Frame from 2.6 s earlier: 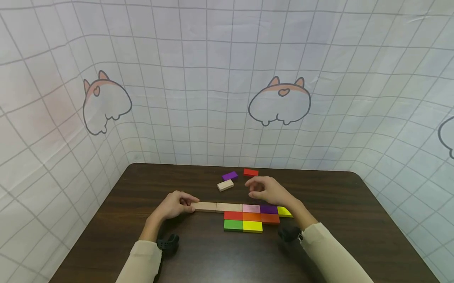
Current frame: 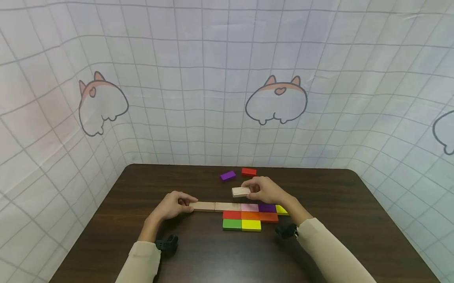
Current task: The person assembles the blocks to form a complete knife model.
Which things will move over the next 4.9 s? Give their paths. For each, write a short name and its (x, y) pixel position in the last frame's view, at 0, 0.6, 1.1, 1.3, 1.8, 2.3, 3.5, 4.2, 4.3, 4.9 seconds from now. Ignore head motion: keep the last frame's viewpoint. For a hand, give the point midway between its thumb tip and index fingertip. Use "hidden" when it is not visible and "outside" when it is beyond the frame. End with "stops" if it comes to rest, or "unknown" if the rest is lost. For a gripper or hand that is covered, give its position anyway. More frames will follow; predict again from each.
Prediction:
short plain wooden block: (241, 192) (259, 207) (274, 221) (277, 224) (279, 227) (279, 227) (270, 226) stops
right hand: (243, 191) (260, 205) (275, 217) (277, 220) (280, 225) (281, 224) (273, 223) (270, 214) (268, 207) (254, 177)

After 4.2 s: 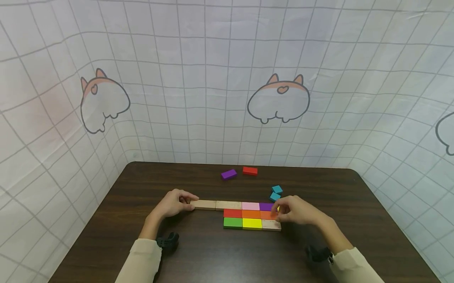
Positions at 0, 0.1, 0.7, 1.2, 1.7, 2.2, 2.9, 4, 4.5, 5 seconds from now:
red rectangular block: (250, 171) (250, 171) (250, 171) (250, 171) (249, 171) (249, 178) (250, 183) (261, 212) (254, 228) (244, 233)
right hand: (271, 213) (269, 206) (255, 176) (253, 171) (250, 171) (251, 177) (252, 181) (263, 209) (257, 224) (246, 229)

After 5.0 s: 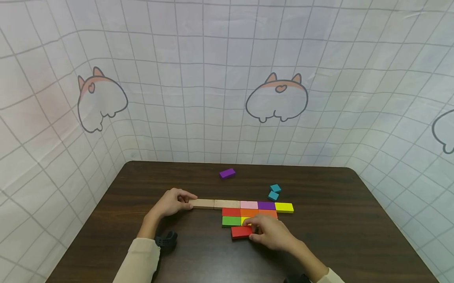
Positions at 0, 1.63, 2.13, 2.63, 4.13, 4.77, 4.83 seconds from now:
red rectangular block: (242, 232) (232, 231) stops
right hand: (245, 228) (235, 229) (234, 229) (235, 226) (234, 172) (229, 172) (229, 173)

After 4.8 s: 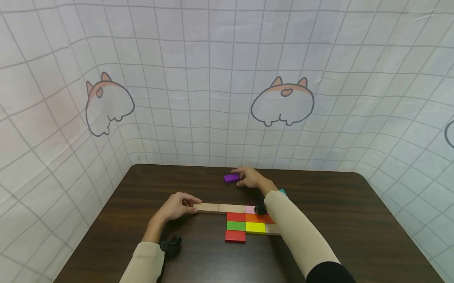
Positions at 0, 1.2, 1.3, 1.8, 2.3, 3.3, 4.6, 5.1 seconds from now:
purple rectangular block: (232, 178) (240, 186) (242, 188) (253, 197) (262, 209) (264, 238) (260, 240) (257, 237)
right hand: (234, 177) (242, 185) (244, 186) (255, 196) (263, 208) (266, 234) (261, 237) (258, 235)

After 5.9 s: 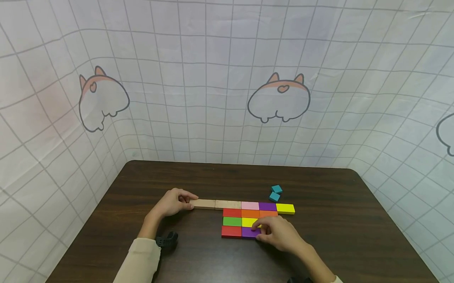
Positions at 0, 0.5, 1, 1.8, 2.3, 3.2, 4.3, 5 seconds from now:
small teal square block: (277, 189) (277, 189) (277, 189) (277, 189) (278, 189) (294, 197) (288, 216) (285, 219)
right hand: (252, 231) (263, 211) (278, 187) (275, 186) (277, 187) (291, 196) (285, 214) (285, 215)

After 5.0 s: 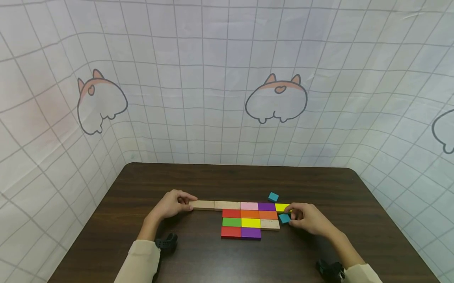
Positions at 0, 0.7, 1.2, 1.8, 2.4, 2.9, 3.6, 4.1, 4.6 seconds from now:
small teal square block: (273, 197) (273, 197) (273, 197) (273, 197) (273, 197) (272, 197) (269, 194) (275, 200) (282, 216)
right hand: (284, 215) (281, 214) (281, 214) (282, 208) (275, 192) (270, 191) (268, 192) (274, 198) (280, 214)

